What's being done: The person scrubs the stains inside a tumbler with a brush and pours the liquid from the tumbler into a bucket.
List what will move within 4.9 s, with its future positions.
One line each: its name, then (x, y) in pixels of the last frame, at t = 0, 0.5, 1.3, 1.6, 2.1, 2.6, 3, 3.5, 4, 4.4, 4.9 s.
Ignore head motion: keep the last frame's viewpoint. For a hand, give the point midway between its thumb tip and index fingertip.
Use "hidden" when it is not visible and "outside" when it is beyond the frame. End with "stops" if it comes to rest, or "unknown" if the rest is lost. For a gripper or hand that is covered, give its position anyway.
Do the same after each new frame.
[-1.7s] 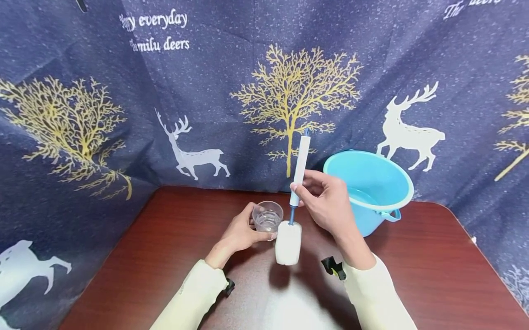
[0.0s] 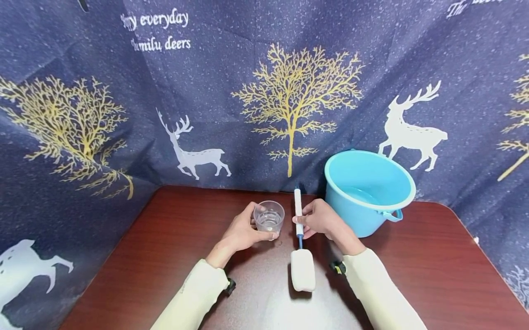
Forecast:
right hand: (296, 220) (297, 224) (298, 227) (297, 227) (297, 226) (298, 225) (300, 225) (316, 210) (371, 187) (406, 185) (418, 184)

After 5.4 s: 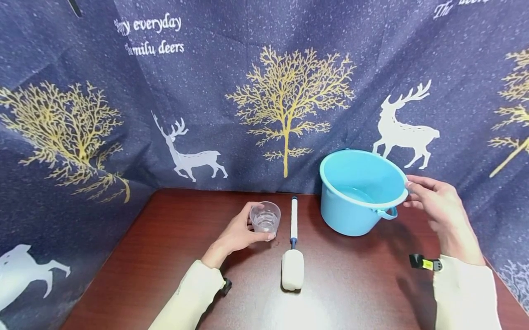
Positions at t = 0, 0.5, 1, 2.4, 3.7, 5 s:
clear glass tumbler: (265, 219) (265, 219) (269, 208) (305, 171) (315, 168) (318, 166)
left hand: (267, 222) (267, 222) (271, 210) (308, 170) (320, 166) (322, 164)

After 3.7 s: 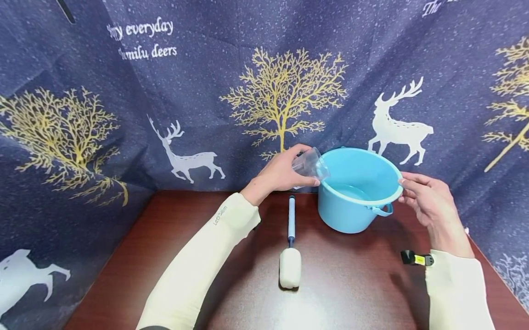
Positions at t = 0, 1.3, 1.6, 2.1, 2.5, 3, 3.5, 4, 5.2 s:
clear glass tumbler: (310, 167) (313, 165) (313, 165) (315, 164) (318, 164) (320, 164) (325, 164) (327, 164) (317, 164)
left hand: (315, 165) (317, 163) (318, 163) (319, 162) (320, 162) (323, 162) (327, 161) (328, 162) (321, 161)

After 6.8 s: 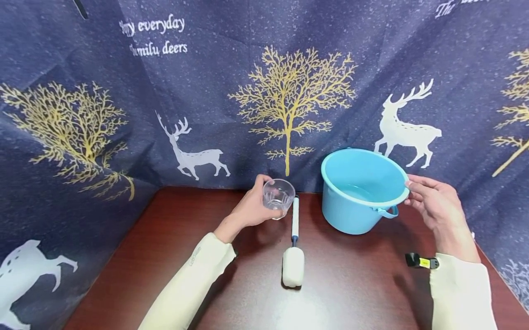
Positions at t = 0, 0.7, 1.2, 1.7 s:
clear glass tumbler: (278, 198) (264, 211) (262, 214) (262, 215)
left hand: (277, 198) (263, 212) stops

